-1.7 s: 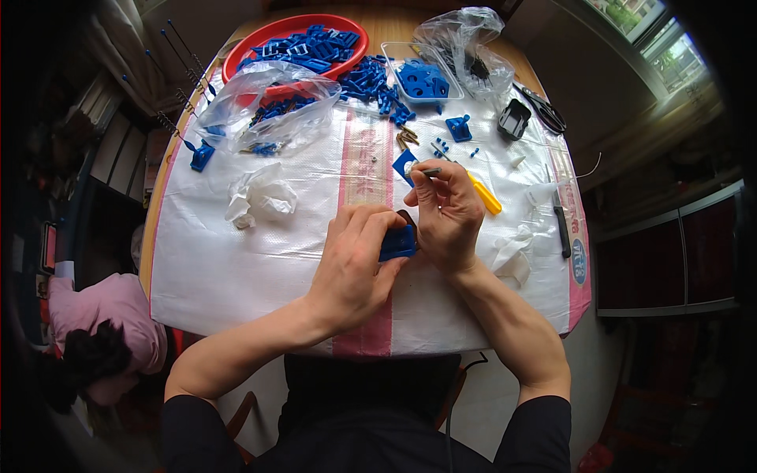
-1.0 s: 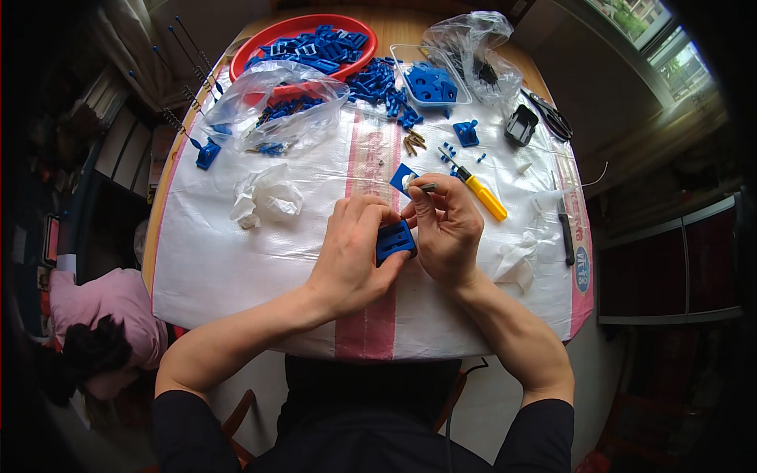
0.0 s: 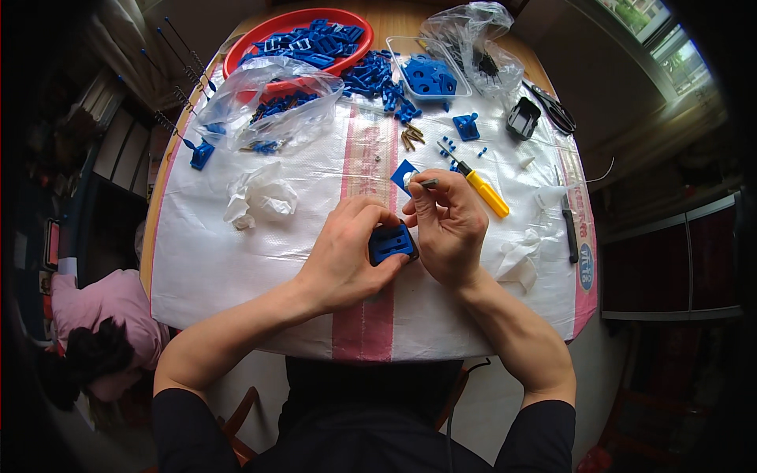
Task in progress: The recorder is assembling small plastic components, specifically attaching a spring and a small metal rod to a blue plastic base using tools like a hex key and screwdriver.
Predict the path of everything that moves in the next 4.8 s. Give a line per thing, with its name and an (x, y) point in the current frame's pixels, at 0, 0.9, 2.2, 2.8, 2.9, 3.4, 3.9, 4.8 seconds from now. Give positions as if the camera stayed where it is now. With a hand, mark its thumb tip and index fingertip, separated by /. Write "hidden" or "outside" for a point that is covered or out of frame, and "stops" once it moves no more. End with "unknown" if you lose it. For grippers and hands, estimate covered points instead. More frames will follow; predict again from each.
blue square plate with hole: (405, 176) (407, 174) (411, 227) (430, 220) (429, 218) (415, 196) (417, 197) (404, 240)
metal rod tool with white tip: (423, 183) (424, 183) (435, 237) (451, 226) (450, 224) (433, 213) (434, 214) (422, 258)
right hand: (408, 190)/(416, 180) (413, 188)/(417, 180) (423, 246)/(428, 221) (441, 230)/(452, 214) (440, 228)/(451, 211) (423, 221)/(429, 199) (429, 221)/(431, 201) (424, 265)/(412, 235)

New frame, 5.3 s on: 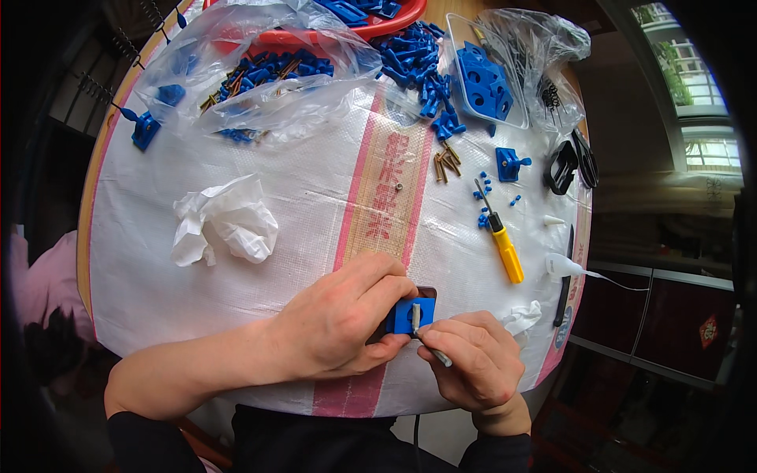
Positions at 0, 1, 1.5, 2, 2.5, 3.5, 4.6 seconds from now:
right hand: (423, 342)/(428, 331) (414, 351)/(419, 340) (418, 356)/(417, 342) stops

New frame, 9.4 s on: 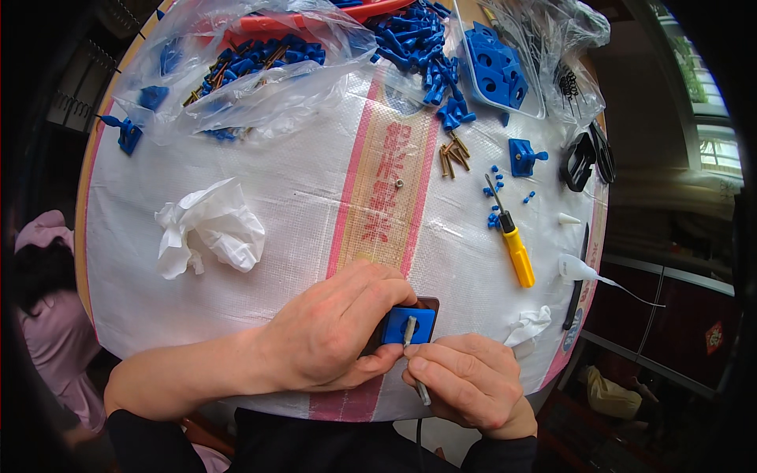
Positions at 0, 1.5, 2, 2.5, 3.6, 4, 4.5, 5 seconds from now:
metal rod tool with white tip: (414, 368) (418, 365) (420, 355) (432, 332) (433, 332) (432, 333) (421, 339) (415, 357)
left hand: (391, 342)/(413, 297) (391, 348)/(415, 298) (358, 312)/(403, 294) (386, 319)/(401, 286) (356, 304)/(399, 261) (381, 316)/(399, 285) (383, 317)/(394, 288) (384, 332)/(396, 299)
right hand: (413, 372)/(416, 358) (417, 363)/(417, 353) (416, 349)/(420, 348) (428, 327)/(429, 325) (426, 328)/(428, 327) (425, 331)/(427, 327) (416, 337)/(417, 336) (417, 357)/(420, 354)

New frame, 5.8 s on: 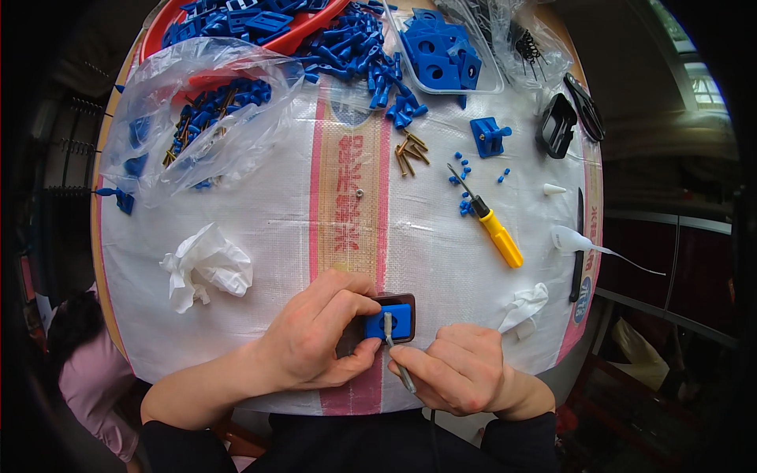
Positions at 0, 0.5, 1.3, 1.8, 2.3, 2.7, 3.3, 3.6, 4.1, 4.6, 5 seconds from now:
blue square plate with hole: (388, 322) (388, 320) (389, 324) (387, 316) (386, 294) (381, 290) (384, 291) (384, 291) (384, 291) (385, 294) (382, 301)
metal rod tool with white tip: (396, 358) (396, 356) (395, 360) (399, 353) (385, 351) (385, 351) (385, 351) (385, 351) (385, 351) (385, 351) (391, 343)
left hand: (369, 339)/(375, 303) (353, 340)/(369, 286) (369, 344)/(381, 300) (372, 328)/(380, 296) (368, 309)/(377, 279) (364, 302)/(376, 274) (360, 305)/(373, 275) unknown
right hand: (402, 361)/(398, 349) (398, 358)/(399, 348) (397, 359)/(398, 348) (396, 337)/(400, 330) (456, 298)/(456, 270) (438, 300)/(448, 271) (442, 263)/(445, 255) (436, 272)/(441, 262) (434, 279)/(440, 271) (394, 336)/(398, 307) (391, 326)/(395, 316)

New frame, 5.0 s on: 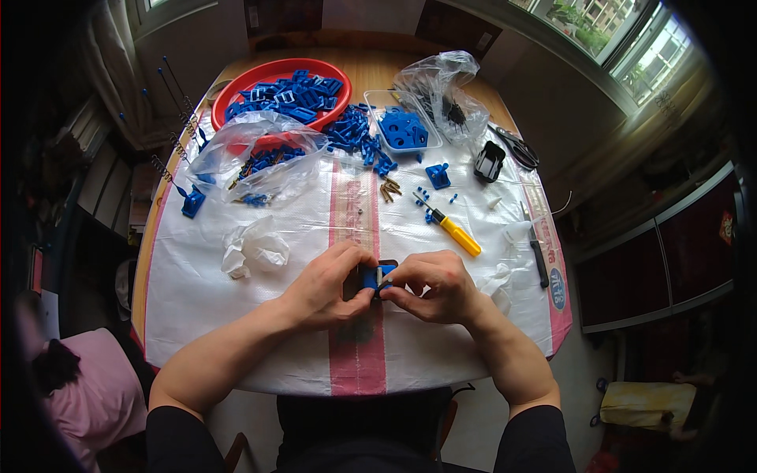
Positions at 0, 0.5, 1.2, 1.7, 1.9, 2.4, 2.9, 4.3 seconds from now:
blue square plate with hole: (377, 278) (375, 277) (377, 277) (377, 277) (375, 274) (390, 248) (374, 261) (350, 236)
metal rod tool with white tip: (383, 284) (382, 281) (386, 284) (388, 283) (390, 276) (402, 274) (381, 301) (469, 223)
left hand: (369, 291)/(373, 266) (369, 294)/(373, 265) (372, 306)/(376, 242) (373, 305)/(378, 234) (369, 296)/(372, 227) (349, 262)/(342, 210) (364, 269)/(376, 244) (343, 237)/(354, 223)
right hand: (386, 297)/(387, 284) (383, 292)/(386, 283) (387, 292)/(393, 286) (386, 291)/(392, 284) (388, 285)/(392, 277) (397, 273)/(402, 264) (385, 303)/(383, 291) (459, 220)/(468, 216)

